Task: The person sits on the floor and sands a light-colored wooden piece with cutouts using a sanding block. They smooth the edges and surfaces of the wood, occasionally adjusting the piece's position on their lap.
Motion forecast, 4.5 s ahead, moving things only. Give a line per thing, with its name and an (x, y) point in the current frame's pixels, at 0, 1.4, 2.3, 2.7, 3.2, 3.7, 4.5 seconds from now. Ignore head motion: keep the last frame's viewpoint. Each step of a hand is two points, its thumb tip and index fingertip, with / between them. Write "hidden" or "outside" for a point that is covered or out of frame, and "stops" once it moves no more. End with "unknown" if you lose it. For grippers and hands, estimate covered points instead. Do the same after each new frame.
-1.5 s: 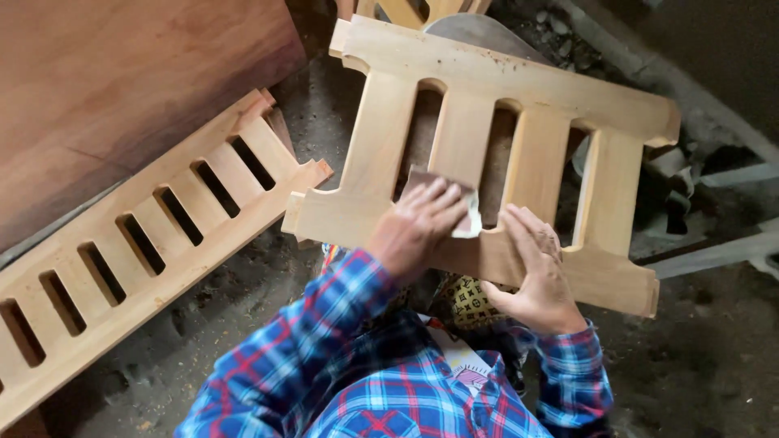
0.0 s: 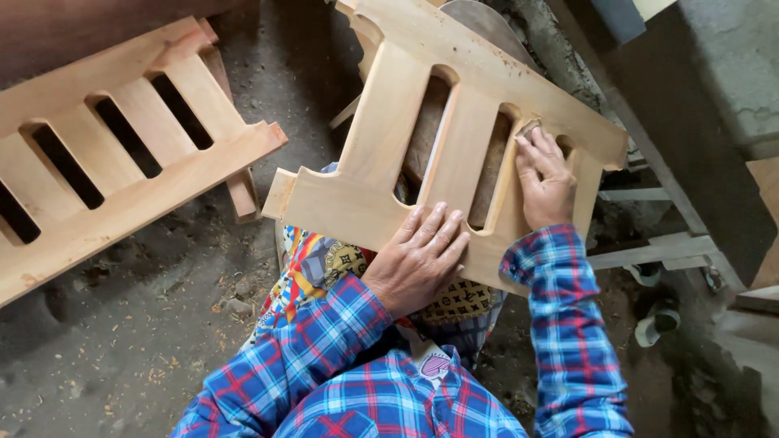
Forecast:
folded reddish sandpaper: (529, 131) (515, 155) (534, 137) (500, 215) (526, 129) (527, 153) (525, 155)
right hand: (519, 161)/(520, 142) (504, 182)/(499, 167) (521, 158)/(522, 140) (485, 238)/(485, 219) (513, 155)/(513, 132) (519, 183)/(518, 158) (510, 188)/(513, 163)

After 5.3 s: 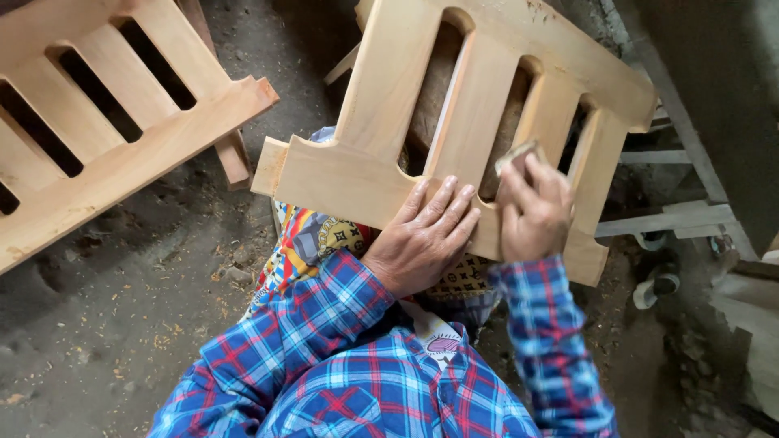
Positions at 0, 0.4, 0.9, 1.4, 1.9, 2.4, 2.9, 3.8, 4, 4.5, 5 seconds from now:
short wooden panel with three slots: (487, 116) (482, 119) (485, 112) (480, 124) (487, 115) (493, 116) (496, 115) (496, 120) (498, 118) (508, 116) (514, 120)
folded reddish sandpaper: (517, 158) (520, 134) (520, 147) (509, 172) (553, 79) (528, 191) (564, 92) (561, 78) (525, 168) (577, 221) (619, 113)
right hand: (506, 183)/(504, 167) (504, 159)/(504, 142) (503, 167)/(504, 150) (497, 188)/(496, 170) (541, 103)/(541, 86) (508, 217)/(514, 197) (547, 117)/(553, 97) (542, 110)/(545, 86) (513, 196)/(510, 173) (562, 245)/(567, 224) (594, 141)/(607, 118)

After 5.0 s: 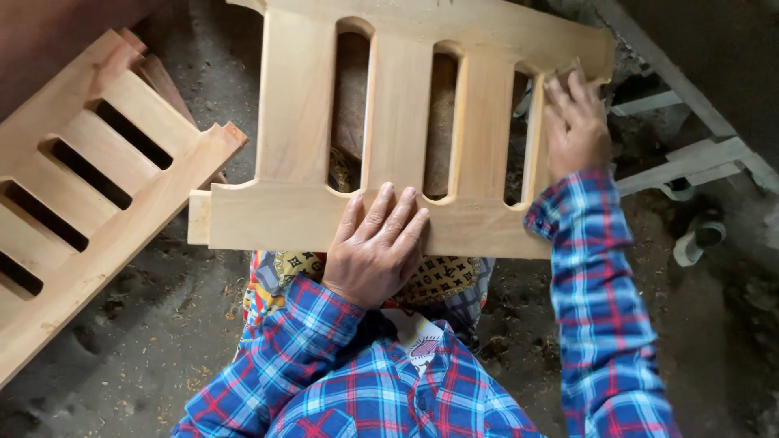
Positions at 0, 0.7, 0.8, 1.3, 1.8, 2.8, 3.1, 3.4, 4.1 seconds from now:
short wooden panel with three slots: (417, 119) (424, 128) (424, 128) (424, 128) (411, 118) (409, 115) (406, 118) (409, 119) (403, 111)
folded reddish sandpaper: (565, 75) (463, 254) (453, 262) (346, 259) (451, 253) (423, 250) (257, 224) (512, 255) (376, 219)
left hand: (424, 240)/(427, 211) (460, 281)/(446, 199) (451, 265)/(444, 196) (369, 263)/(379, 230) (447, 276)/(462, 245) (420, 261)/(432, 236) (286, 245)/(278, 207) (510, 280)/(529, 247) (380, 243)/(388, 200)
right hand: (548, 110)/(554, 84) (485, 269)/(482, 246) (475, 265)/(470, 245) (497, 243)/(469, 226) (576, 214)/(591, 201) (570, 220)/(580, 211) (577, 215)/(588, 205) (623, 234)/(601, 202) (603, 228)/(576, 215)

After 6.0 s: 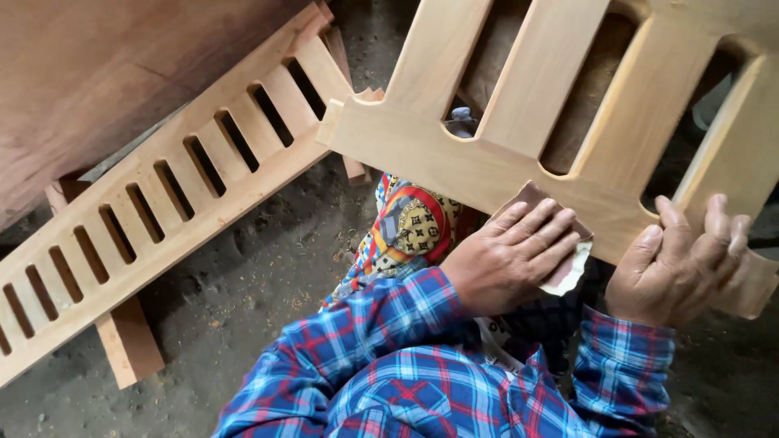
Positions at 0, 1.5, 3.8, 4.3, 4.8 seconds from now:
short wooden panel with three slots: (556, 83) (557, 92) (560, 86) (547, 100) (557, 95)
folded reddish sandpaper: (550, 237) (373, 115) (576, 231) (558, 195) (675, 241)
left hand: (535, 269)/(568, 230) (383, 136)/(404, 114) (572, 264)/(593, 223) (552, 287)/(590, 240) (423, 121)/(409, 77)
right hand: (660, 227)/(661, 202) (675, 229)/(657, 207) (661, 230)/(668, 209) (558, 268)/(582, 202) (671, 263)/(693, 224)

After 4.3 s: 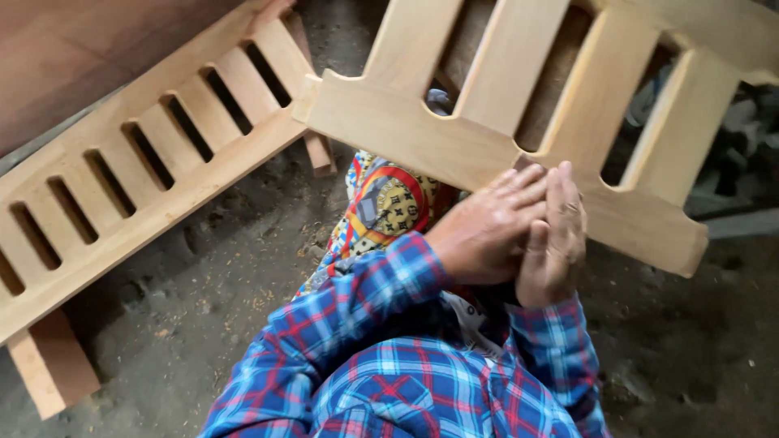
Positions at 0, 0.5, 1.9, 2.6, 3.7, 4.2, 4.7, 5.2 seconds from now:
short wooden panel with three slots: (526, 73) (531, 71) (531, 48) (522, 38) (516, 46) (513, 40) (498, 42) (488, 57)
folded reddish sandpaper: (529, 170) (630, 210) (586, 115) (568, 114) (659, 47) (509, 129) (497, 74) (520, 37)
left hand: (525, 258)/(560, 210) (403, 96)/(388, 50) (399, 109)/(394, 72) (401, 112)/(396, 72) (396, 114)/(392, 76) (394, 112)/(393, 75) (392, 117)/(388, 76) (388, 117)/(388, 79)
right hand: (540, 232)/(555, 173) (627, 229)/(643, 194) (555, 145)/(605, 98) (533, 145)/(590, 94) (648, 57)/(656, 45) (497, 145)/(515, 116) (504, 92)/(502, 48) (510, 59)/(521, 27)

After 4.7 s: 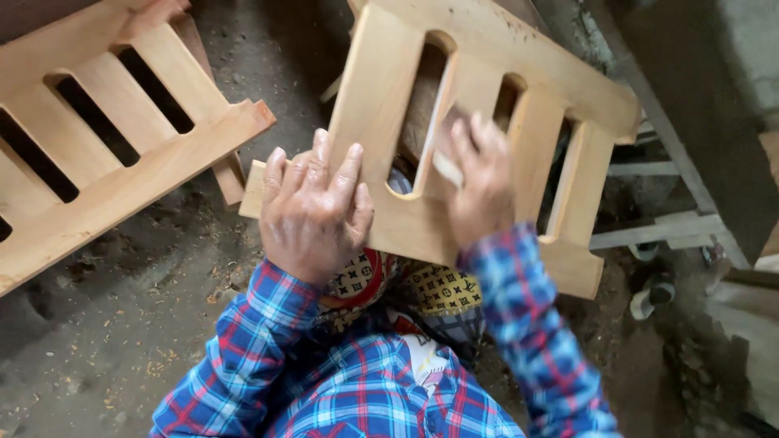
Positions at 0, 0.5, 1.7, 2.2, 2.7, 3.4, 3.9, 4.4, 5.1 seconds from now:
short wooden panel with three slots: (472, 131) (464, 144) (458, 123) (468, 124) (468, 135) (453, 138) (474, 152) (496, 156) (508, 132)
folded reddish sandpaper: (453, 144) (468, 108) (370, 58) (367, 73) (646, 173) (595, 237) (553, 308) (667, 269) (589, 286)
left hand: (363, 189)/(357, 147) (357, 189)/(359, 152) (280, 173)/(268, 122) (279, 181)/(267, 122) (363, 263)/(375, 243) (429, 282)/(424, 263) (417, 247)/(413, 250) (418, 241)/(422, 247) (398, 148)/(402, 157)
right hand: (458, 159)/(460, 123) (459, 126)/(469, 99) (394, 83)/(371, 41) (410, 99)/(366, 59) (641, 182)/(642, 162) (596, 238)/(581, 260) (553, 309)/(541, 323) (671, 278)/(642, 287) (601, 288)/(580, 295)

